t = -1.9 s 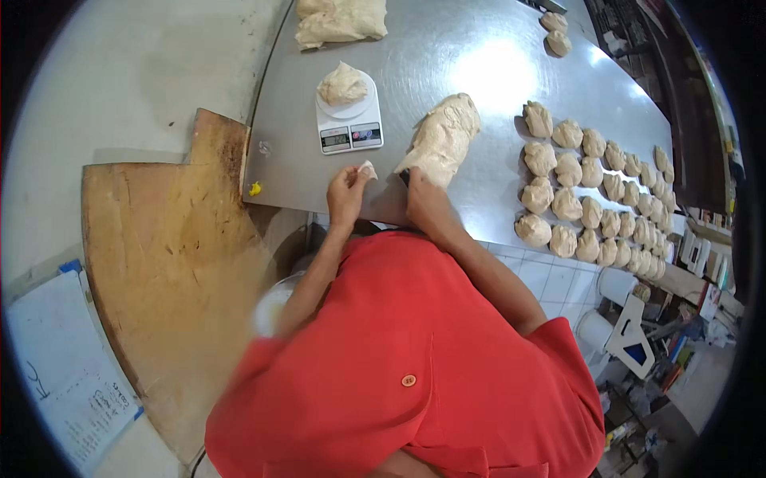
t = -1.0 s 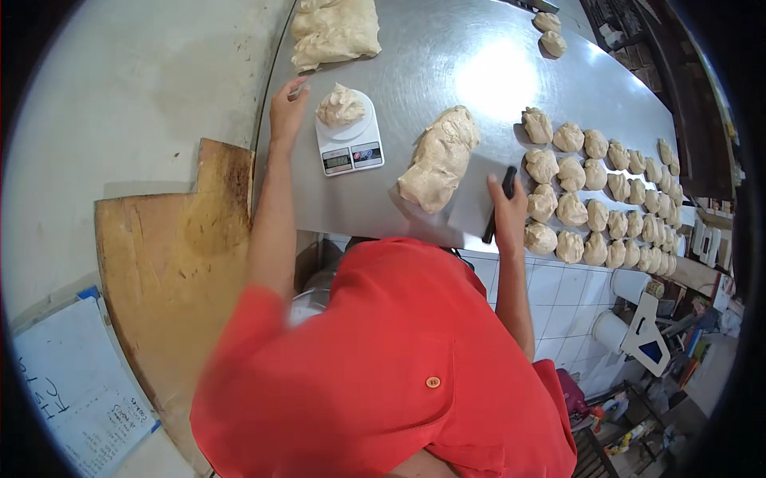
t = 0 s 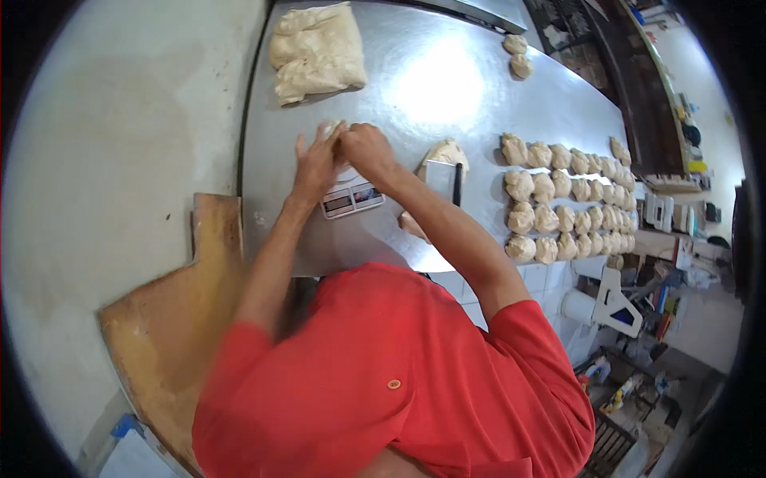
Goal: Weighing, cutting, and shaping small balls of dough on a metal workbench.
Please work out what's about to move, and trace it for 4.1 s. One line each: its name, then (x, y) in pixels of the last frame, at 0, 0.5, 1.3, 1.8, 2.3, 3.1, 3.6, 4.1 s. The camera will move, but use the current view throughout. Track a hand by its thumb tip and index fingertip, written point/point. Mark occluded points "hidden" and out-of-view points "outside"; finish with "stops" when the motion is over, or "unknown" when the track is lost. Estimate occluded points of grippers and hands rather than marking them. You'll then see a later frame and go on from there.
metal dough scraper with black handle: (444, 183) (444, 183) (444, 183) (444, 183) (444, 183) (444, 183) (444, 183) (486, 186)
long strip of dough: (439, 167) (439, 167) (439, 167) (439, 167) (439, 167) (439, 167) (439, 167) (435, 185)
dough ball: (340, 141) (341, 142) (333, 147) (333, 147) (401, 123) (512, 92) (521, 86) (521, 86)
left hand: (349, 160)/(343, 122) (338, 140)/(326, 119) (285, 240)/(270, 230) (341, 204)/(295, 165) (353, 222)/(304, 179) (293, 238)/(251, 218) (378, 231)/(366, 205) (435, 230)/(407, 186)
right hand: (341, 146)/(342, 142) (451, 134)/(451, 132) (478, 158)/(476, 160) (343, 175)/(349, 139) (425, 107)/(388, 109) (500, 76)/(511, 79) (473, 146)/(485, 147) (488, 189)/(480, 182)

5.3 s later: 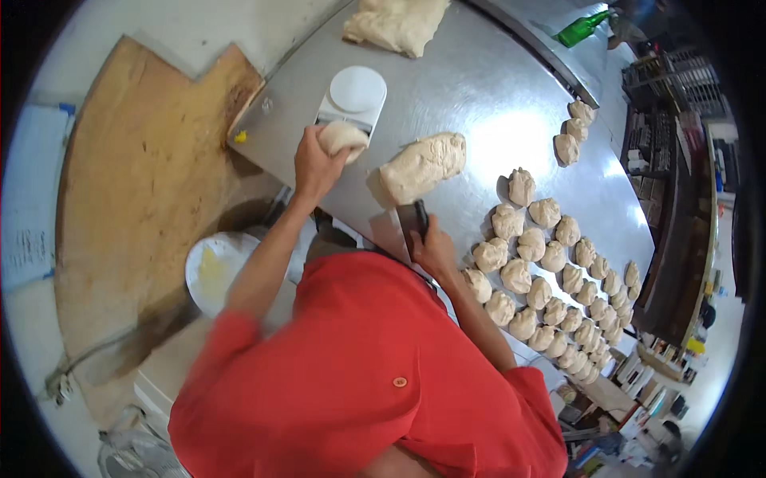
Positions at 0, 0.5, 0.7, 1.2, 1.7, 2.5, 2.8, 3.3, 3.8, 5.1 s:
metal dough scraper with black handle: (413, 226) (448, 247) (439, 243) (411, 198) (383, 177) (422, 167) stops
long strip of dough: (423, 167) (423, 167) (424, 167) (419, 163) (424, 157) (418, 141) stops
dough ball: (342, 139) (353, 88) (353, 88) (353, 88) (353, 88) (350, 97) (342, 96) (345, 87) stops
left hand: (348, 151)/(327, 131) (373, 145)/(367, 124) (393, 180)/(390, 168) (374, 184)/(370, 183) (368, 189)/(367, 180) (360, 112)/(361, 108) (362, 115)/(367, 104) (335, 86)/(337, 64) (319, 89)/(324, 76) (347, 167)/(360, 159)
right hand: (416, 235)/(426, 225) (449, 249)/(463, 248) (441, 246)/(452, 244) (414, 206)/(425, 196) (390, 192)/(405, 179) (361, 118)/(364, 115) (388, 23)/(395, 28) (417, 39)/(420, 35) (469, 193)/(469, 192) (368, 130)/(363, 125)

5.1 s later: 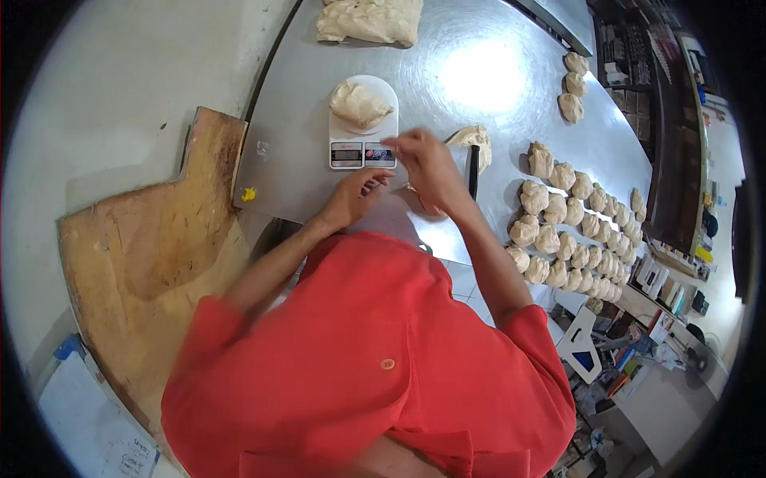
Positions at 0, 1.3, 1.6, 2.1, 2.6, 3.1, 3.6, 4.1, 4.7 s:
dough ball: (359, 104) (359, 104) (359, 104) (359, 104) (359, 104) (359, 104) (363, 78) (588, 134) (569, 135)
left hand: (379, 189)/(389, 177) (313, 130)/(315, 115) (309, 142)/(312, 128) (312, 140)/(314, 125) (300, 150)/(302, 135) (307, 143)/(310, 128) (311, 151)/(305, 131) (283, 145)/(275, 126) (403, 200)/(402, 163)
right hand: (399, 154)/(392, 149) (409, 183)/(408, 176) (396, 190)/(397, 187) (369, 89)/(365, 86) (451, 87)/(452, 84) (456, 99)/(453, 95) (352, 87)/(357, 66) (580, 130)/(582, 137) (449, 173)/(473, 183)

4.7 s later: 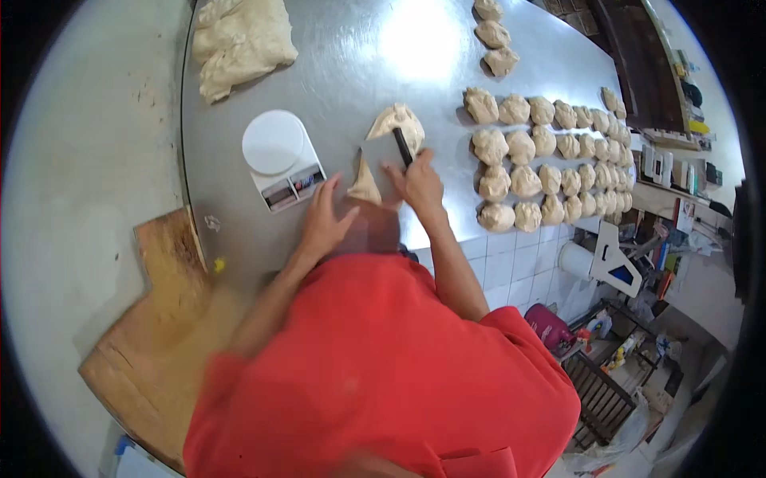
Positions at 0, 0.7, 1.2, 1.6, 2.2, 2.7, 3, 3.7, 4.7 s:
metal dough scraper with black handle: (388, 157) (438, 157) (354, 191) (406, 204) (447, 212) (447, 208) (426, 195) (381, 161) (381, 161)
long strip of dough: (388, 137) (382, 147) (382, 159) (381, 156) (381, 156) (380, 140) (382, 154) (398, 131) (398, 131)
dough ball: hidden hidden (348, 203) (336, 222) (278, 124) (266, 134) (266, 134) (273, 133) (274, 142)
left hand: (353, 210)/(338, 176) (377, 185)/(359, 150) (364, 218)/(349, 200) (344, 241)/(330, 233) (278, 146)/(268, 112) (380, 171)/(355, 143) (364, 199)/(359, 179) (302, 133)/(292, 95) (266, 135)/(258, 113)
right hand: (388, 163)/(420, 159) (438, 145)/(444, 139) (358, 194)/(358, 177) (409, 203)/(411, 190) (447, 205)/(456, 192) (448, 200)/(455, 184) (426, 192)/(426, 174) (307, 125)/(308, 115) (410, 131)/(409, 119)

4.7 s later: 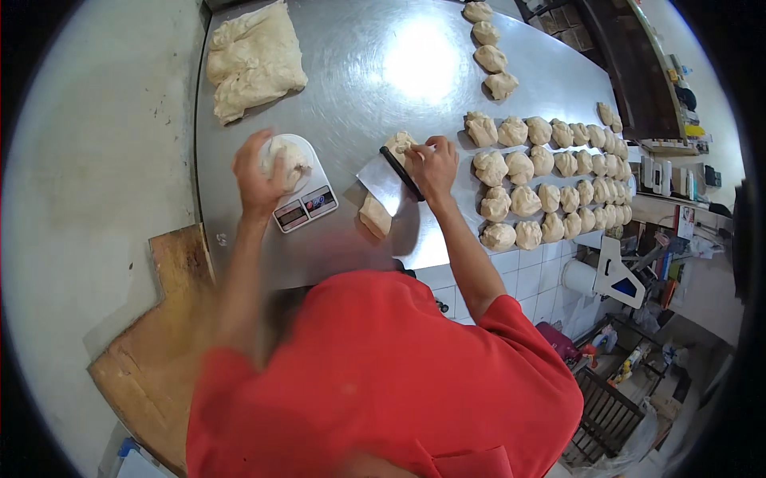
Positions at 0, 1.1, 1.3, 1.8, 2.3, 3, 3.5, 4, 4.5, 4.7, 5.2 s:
dough ball: (285, 163) (282, 163) (282, 163) (282, 163) (282, 163) (282, 163) (282, 163) (282, 163) (282, 163) (278, 163) (394, 81)
left hand: (278, 156)/(271, 135) (258, 213)/(250, 198) (255, 217)/(248, 203) (249, 221)/(240, 207) (251, 230)/(243, 217) (272, 231)/(265, 218) (271, 235)/(265, 222) (273, 230)/(267, 216) (277, 228)/(267, 213) (271, 229)/(262, 215) (262, 235)/(254, 219)
right hand: (414, 154)/(413, 142) (376, 163)/(374, 152) (425, 130)/(426, 125) (409, 133)/(411, 123) (312, 149)/(288, 144) (418, 144)/(420, 147) (376, 107)/(366, 104) (357, 90)/(364, 85) (361, 124)/(363, 113) (273, 184)/(262, 156) (399, 67)/(386, 72)

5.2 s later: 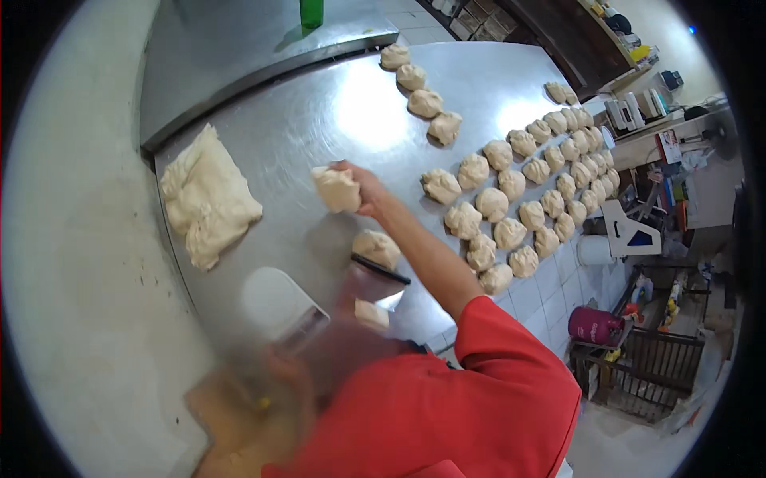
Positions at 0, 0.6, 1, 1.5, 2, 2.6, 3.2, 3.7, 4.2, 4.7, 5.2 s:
metal dough scraper with black handle: (373, 282) (373, 282) (365, 280) (402, 269) (345, 271) (473, 250) (456, 298) (386, 293) (397, 301) (424, 314) (421, 294)
long strip of dough: (376, 249) (376, 249) (376, 249) (367, 266) (365, 256) (373, 262) (371, 250) (371, 277) stops
dough ball: (336, 188) (353, 67) (357, 76) stops
dough ball: hidden hidden hidden hidden (361, 289) (307, 306) (267, 300) stops
small scrap of dough: hidden hidden hidden hidden hidden hidden hidden (371, 298) (332, 323) (258, 303) (258, 303)
left hand: (280, 354)/(268, 342) (276, 376)/(260, 368) (370, 323)/(338, 299) (386, 290)/(354, 276) (378, 301)/(356, 293) (296, 305)/(291, 297) (365, 242)/(347, 240) (371, 299)/(365, 294) (336, 326)/(327, 318) (296, 320)/(283, 312) (379, 319)/(379, 311)
right hand: (337, 166)/(328, 174) (351, 86)/(359, 66) (376, 270)/(401, 254) (391, 263)/(406, 242) (368, 272)/(366, 261) (468, 242)/(471, 228) (457, 281)/(460, 264) (387, 280)/(383, 263) (407, 302)/(406, 289) (425, 307)/(428, 294) (421, 283)/(419, 269)

